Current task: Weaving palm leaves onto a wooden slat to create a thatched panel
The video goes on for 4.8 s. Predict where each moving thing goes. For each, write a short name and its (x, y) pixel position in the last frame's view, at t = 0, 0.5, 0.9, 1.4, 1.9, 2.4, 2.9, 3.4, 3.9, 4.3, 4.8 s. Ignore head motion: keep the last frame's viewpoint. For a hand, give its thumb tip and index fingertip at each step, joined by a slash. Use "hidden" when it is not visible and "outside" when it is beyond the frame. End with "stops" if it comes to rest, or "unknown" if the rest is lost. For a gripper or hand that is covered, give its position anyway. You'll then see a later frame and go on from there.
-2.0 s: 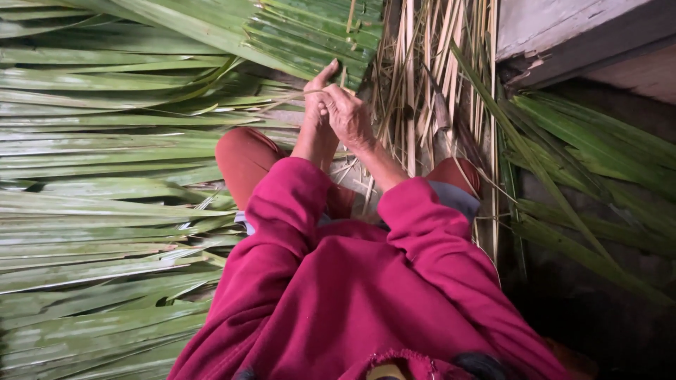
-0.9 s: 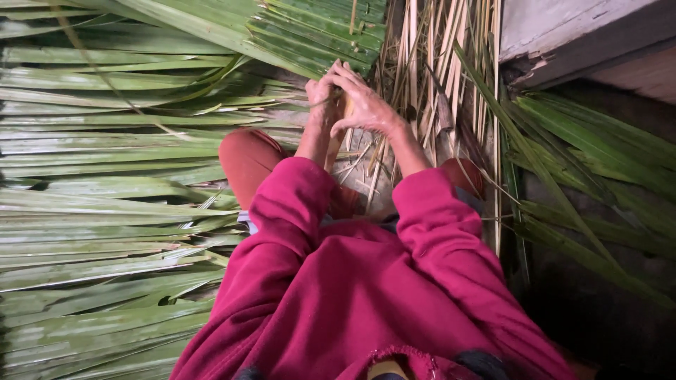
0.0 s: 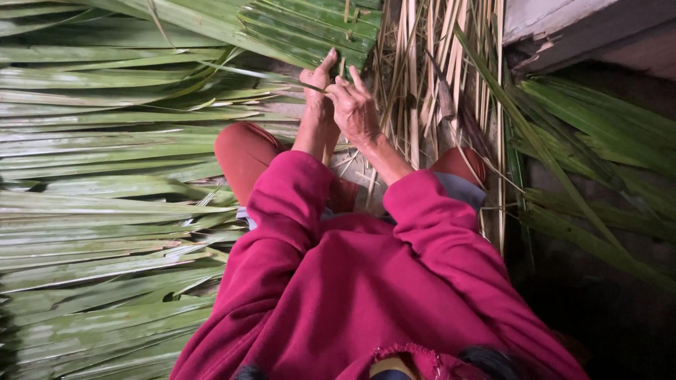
palm thatch panel on wooden slat: (312, 25) (313, 26) (316, 27) (340, 19) (328, 10) (342, 29) stops
thin binding strip: (211, 65) (185, 88) (189, 93) (204, 121) (244, 188) stops
long green palm leaf: (539, 146) (539, 146) (539, 146) (539, 146) (539, 146) (552, 144) (548, 141) (510, 165) (448, 174) stops
long green palm leaf: hidden hidden hidden hidden hidden hidden hidden hidden (616, 193) (616, 193) (646, 177)
left hand: (330, 54)/(333, 62) (331, 54)/(333, 59) (333, 54)/(335, 59) (332, 40)/(342, 49) (328, 51)/(324, 30) (318, 74)/(316, 71) (312, 87)/(311, 80) (368, 106)/(365, 97) (394, 98)/(394, 88) (398, 107)/(400, 96) (387, 108)/(391, 97)
right hand: (332, 93)/(329, 92) (331, 103)/(332, 98) (333, 107)/(329, 104) (329, 106)/(329, 105) (361, 104)/(361, 84) (530, 128)/(547, 112) (537, 124)/(540, 117) (497, 159)/(503, 148) (557, 137)/(568, 125) (540, 161)/(552, 140) (591, 132)/(603, 132)

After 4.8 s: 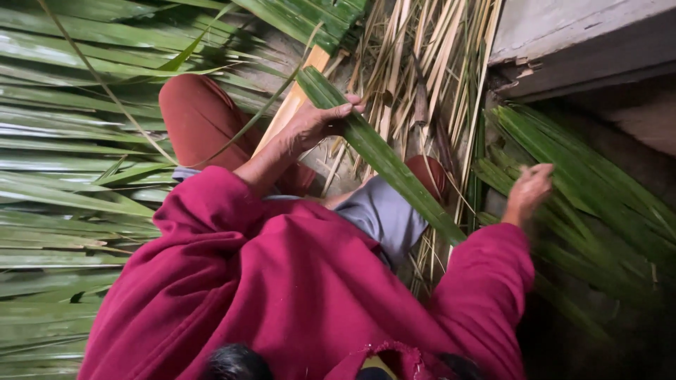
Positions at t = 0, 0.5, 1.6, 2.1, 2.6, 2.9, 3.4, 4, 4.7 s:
long green palm leaf: (404, 182) (378, 160) (417, 164) (413, 163) (413, 165) (410, 165) (405, 134) (351, 98) (382, 132)
long green palm leaf: (560, 211) (431, 172) (420, 154) (414, 151) (411, 150) (408, 149) (408, 120) (356, 83) (388, 124)
left hand: (350, 109)/(356, 99) (350, 107)/(358, 93) (333, 89)/(339, 88) (327, 87)/(332, 84) (324, 84)/(330, 84) (320, 83)/(326, 84) (299, 61)/(302, 73) (271, 33)/(271, 44) (273, 33)/(271, 41)
right hand: (523, 167)/(532, 169) (374, 99)/(373, 100) (363, 100)/(365, 81) (358, 97)/(359, 81) (357, 101)/(357, 83) (353, 100)/(351, 83) (354, 90)/(354, 72) (354, 98)/(362, 91) (347, 86)/(363, 108)

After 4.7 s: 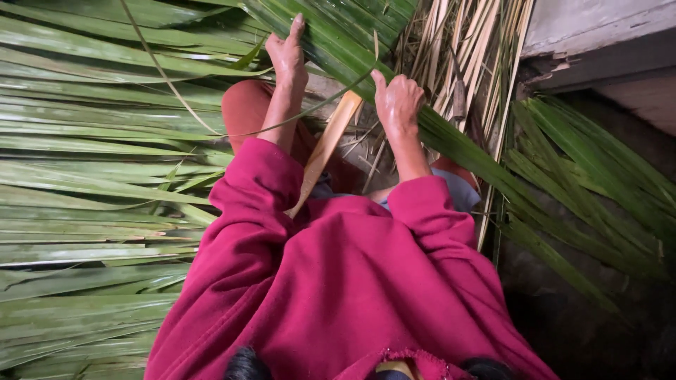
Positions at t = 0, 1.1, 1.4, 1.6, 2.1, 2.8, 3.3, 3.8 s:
palm thatch panel on wooden slat: (368, 17) (368, 17) outside outside outside outside outside outside
long green palm leaf: (420, 125) (429, 128) (452, 111) (460, 98) (467, 74) (460, 77) stops
long green palm leaf: (428, 116) (434, 118) (460, 102) (469, 87) (479, 62) (471, 63) stops
left hand: (301, 20)/(298, 28) (358, 62)/(355, 76) (382, 21)/(375, 25) (391, 2)/(383, 12) outside outside outside outside
right hand: (377, 73)/(393, 96) (367, 65)/(389, 90) (391, 26)/(414, 54) (402, 10)/(424, 37) outside/(426, 17) outside/(425, 18) outside/(423, 16) outside/(421, 15)

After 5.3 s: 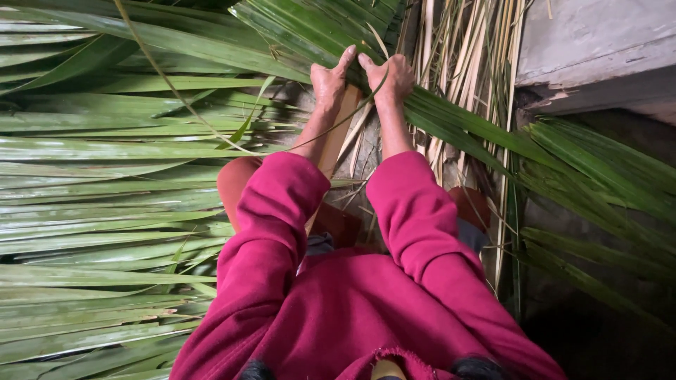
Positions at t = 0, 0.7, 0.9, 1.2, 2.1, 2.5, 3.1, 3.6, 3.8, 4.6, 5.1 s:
palm thatch panel on wooden slat: (357, 13) (341, 12) (344, 11) (346, 15) (325, 23) (343, 22) stops
long green palm leaf: (425, 120) (420, 122) (419, 119) (423, 101) (293, 30) (247, 34) (243, 41) (227, 81) (221, 96) (222, 100) (231, 103)
long green palm leaf: (431, 104) (426, 96) (425, 95) (429, 86) (304, 18) (251, 19) (238, 25) (227, 66) (221, 79) (222, 84) (231, 88)
left hand: (352, 50)/(346, 71) (353, 51)/(355, 62) (355, 54)/(358, 66) (358, 52)/(350, 71) (343, 49)/(339, 59) (313, 24)/(310, 41) (309, 35)/(310, 40) (307, 62)/(313, 66) (308, 66)/(315, 73) (306, 71)/(315, 79) (309, 72)/(322, 84)
right hand: (362, 57)/(386, 75) (365, 52)/(369, 63) (368, 54)/(368, 56) (369, 51)/(371, 59) (377, 56)/(371, 53) (373, 61)/(375, 65) (371, 64)/(371, 60) (422, 7)/outside (419, 7)/outside (391, 61)/(388, 15) (403, 64)/(388, 42)

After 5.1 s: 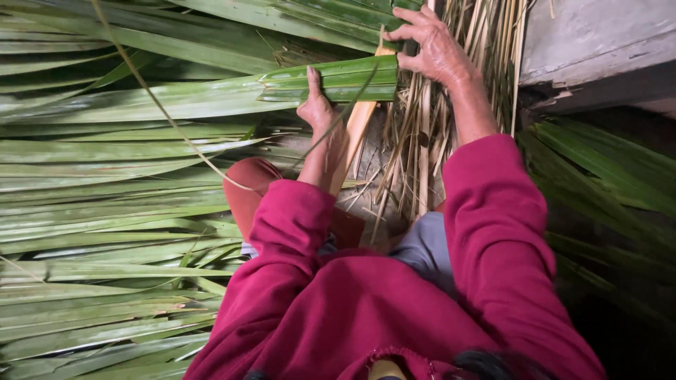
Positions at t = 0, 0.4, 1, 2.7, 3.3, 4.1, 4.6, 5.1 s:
palm thatch panel on wooden slat: (343, 16) (345, 16) (345, 6) (342, 9) (339, 19) (326, 24) stops
long green palm leaf: (232, 102) (231, 104) (226, 97) (227, 39) (253, 28) (239, 36) (242, 37) (237, 32)
long green palm leaf: (232, 88) (231, 90) (224, 83) (228, 24) (258, 12) (241, 21) (242, 22) (238, 17)
left hand: (310, 70)/(323, 82) (307, 73)/(320, 81) (305, 63)/(318, 71) (308, 24)/(311, 28) (317, 3)/(324, 44) (313, 30)/(319, 50) (349, 44)/(347, 57) (348, 47)/(347, 57)
right hand: (403, 60)/(388, 39) (435, 18)/(428, 21) (390, 74)/(391, 55) unknown

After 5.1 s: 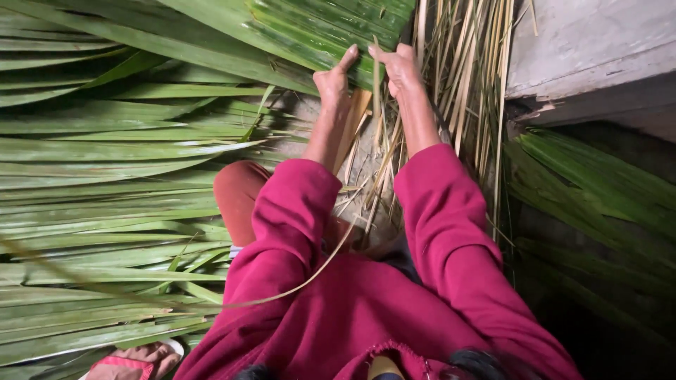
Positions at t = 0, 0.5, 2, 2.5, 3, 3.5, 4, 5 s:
palm thatch panel on wooden slat: (333, 30) (336, 30) (337, 24) (339, 25) (341, 27) (345, 20) (346, 15) (348, 2)
thin binding strip: (275, 298) (275, 298) outside outside (407, 9) (295, 248) (282, 242) (254, 232)
long green palm leaf: (243, 32) (251, 36) (249, 40) (249, 41) (252, 42) (252, 36) stops
long green palm leaf: (245, 17) (254, 22) (251, 25) (251, 26) (255, 27) (255, 21) stops
right hand: (371, 53)/(399, 50) (371, 51)/(393, 44) (389, 31)/(391, 35) (381, 46)/(387, 48) (383, 50)/(386, 50) (381, 49)/(383, 47) (381, 53)/(382, 50) (379, 44)/(385, 48)

